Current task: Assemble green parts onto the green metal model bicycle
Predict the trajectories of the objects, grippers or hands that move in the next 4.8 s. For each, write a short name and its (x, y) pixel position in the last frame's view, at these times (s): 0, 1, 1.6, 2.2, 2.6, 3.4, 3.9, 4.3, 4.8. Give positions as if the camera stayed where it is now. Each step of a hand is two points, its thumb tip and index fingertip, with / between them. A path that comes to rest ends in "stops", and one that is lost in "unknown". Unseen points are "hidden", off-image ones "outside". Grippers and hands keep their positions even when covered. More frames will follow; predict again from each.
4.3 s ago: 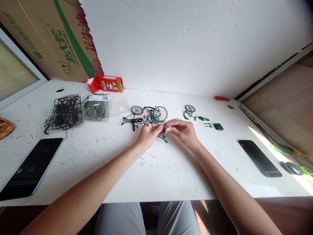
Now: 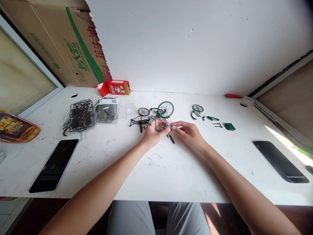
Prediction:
left hand: (172, 129)/(167, 122) (171, 127)/(168, 124) (171, 127)/(168, 125) (173, 125)/(168, 126) (172, 125)/(169, 127) (171, 125)/(171, 127) stops
right hand: (172, 128)/(169, 128) (173, 126)/(171, 128) (173, 126)/(171, 129) (208, 120)/(203, 116) (204, 120)/(201, 119) (202, 121)/(201, 122) (208, 117)/(205, 118) (219, 123)/(215, 117) (214, 122)/(208, 119)

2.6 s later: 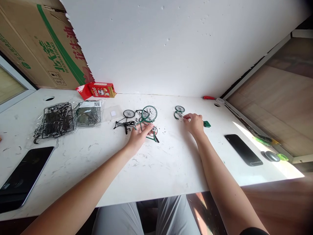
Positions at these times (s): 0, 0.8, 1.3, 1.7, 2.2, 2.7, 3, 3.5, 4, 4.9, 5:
green chain guard: hidden hidden (192, 118) (193, 117) (191, 118) (190, 117) (190, 112) (170, 116) (161, 125) (155, 129) (156, 129)
right hand: (186, 119)/(183, 118) (184, 120)/(183, 120) (189, 115)/(187, 117) (198, 120)/(195, 115) (194, 120)/(190, 117) (191, 118)/(189, 117) (189, 113)/(187, 111) (170, 115)/(168, 113) (162, 124)/(161, 126) (156, 127)/(157, 131) (157, 127)/(158, 132)

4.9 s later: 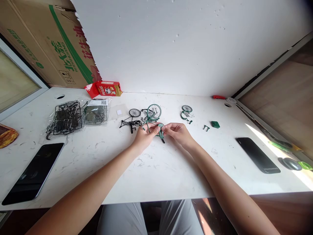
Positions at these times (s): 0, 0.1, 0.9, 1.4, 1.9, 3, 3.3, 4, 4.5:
left hand: (162, 126)/(161, 125) (162, 127)/(161, 124) (162, 127)/(162, 125) (164, 131)/(162, 125) (164, 133)/(161, 126) (166, 134)/(163, 128) stops
right hand: (163, 128)/(163, 132) (163, 127)/(164, 132) (164, 127)/(165, 133) (163, 127)/(165, 132) (166, 126)/(166, 131) (189, 123)/(186, 124) (188, 122)/(186, 124) stops

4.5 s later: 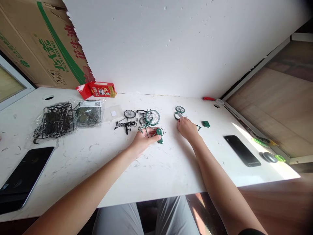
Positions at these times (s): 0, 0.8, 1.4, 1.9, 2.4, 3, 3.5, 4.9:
green metal model bicycle: (151, 125) (151, 126) (151, 125) (149, 126) (148, 126) (146, 124) (143, 122) (141, 119)
green chain guard: (159, 134) (160, 135) (160, 134) (158, 134) (158, 134) (156, 130) (153, 127) (151, 125)
left hand: (162, 136)/(159, 130) (163, 137)/(160, 131) (163, 134)/(161, 130) (160, 131)/(160, 132) (158, 131)/(159, 131) (156, 128)/(155, 128) (153, 125)/(151, 125) (154, 126)/(150, 121)
right hand: (180, 121)/(180, 123) (179, 124)/(179, 126) (161, 127)/(162, 131) (159, 130)/(159, 133) (159, 129)/(159, 131) (163, 128)/(164, 133) (151, 157)/(148, 159) (153, 143)/(154, 146)

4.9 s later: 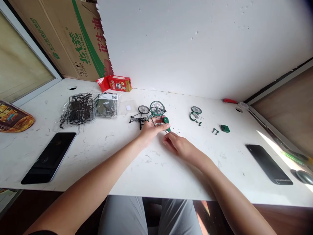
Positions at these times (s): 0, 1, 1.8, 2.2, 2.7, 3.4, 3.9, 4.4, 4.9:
green metal model bicycle: (156, 116) (161, 117) (164, 120) stops
green chain guard: (167, 123) (169, 127) (171, 130) stops
left hand: (170, 125)/(165, 120) (173, 129)/(169, 122) (177, 135)/(173, 126) (177, 135)/(173, 127) (175, 135)/(173, 129) (178, 137)/(173, 128) (177, 135)/(174, 128) stops
right hand: (166, 142)/(167, 145) (179, 127)/(177, 130) (176, 130)/(175, 131) (176, 130)/(174, 132) (174, 132)/(172, 132) (173, 129)/(175, 130) (175, 128)/(178, 127) (174, 129)/(172, 125) (174, 129)/(172, 127)

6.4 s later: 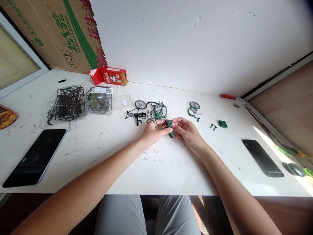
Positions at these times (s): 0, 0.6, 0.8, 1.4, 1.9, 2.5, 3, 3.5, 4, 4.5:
green metal model bicycle: (160, 117) (160, 117) (161, 117) (162, 117) (162, 118) (161, 118) (154, 110) (156, 112) (159, 115) (159, 116)
green chain guard: (170, 127) (170, 127) (170, 127) (170, 127) (170, 128) (170, 127) (163, 119) (165, 121) (168, 125) (168, 125)
small black screwdriver: (171, 135) (171, 135) (171, 135) (171, 135) hidden hidden (170, 128) (176, 121) (182, 121) (183, 121)
small silver pedal crank: (171, 124) (171, 124) (171, 124) (171, 125) (171, 126) (170, 124) (163, 116) (164, 118) (168, 122) (167, 122)
left hand: (175, 129)/(171, 124) (174, 130)/(171, 124) (173, 130)/(171, 124) (174, 131)/(173, 125) (174, 133)/(172, 126) (174, 130)/(172, 125) (167, 121)/(163, 116) (169, 124)/(165, 118) (172, 128)/(170, 122) (172, 128)/(168, 122)
right hand: (172, 124)/(172, 123) (173, 125)/(172, 123) (173, 124)/(171, 123) (172, 125)/(171, 125) (171, 128)/(172, 126) (176, 120)/(174, 127) (172, 129)/(174, 132) (180, 120)/(179, 122) (184, 119)/(181, 121) (183, 118)/(181, 120)

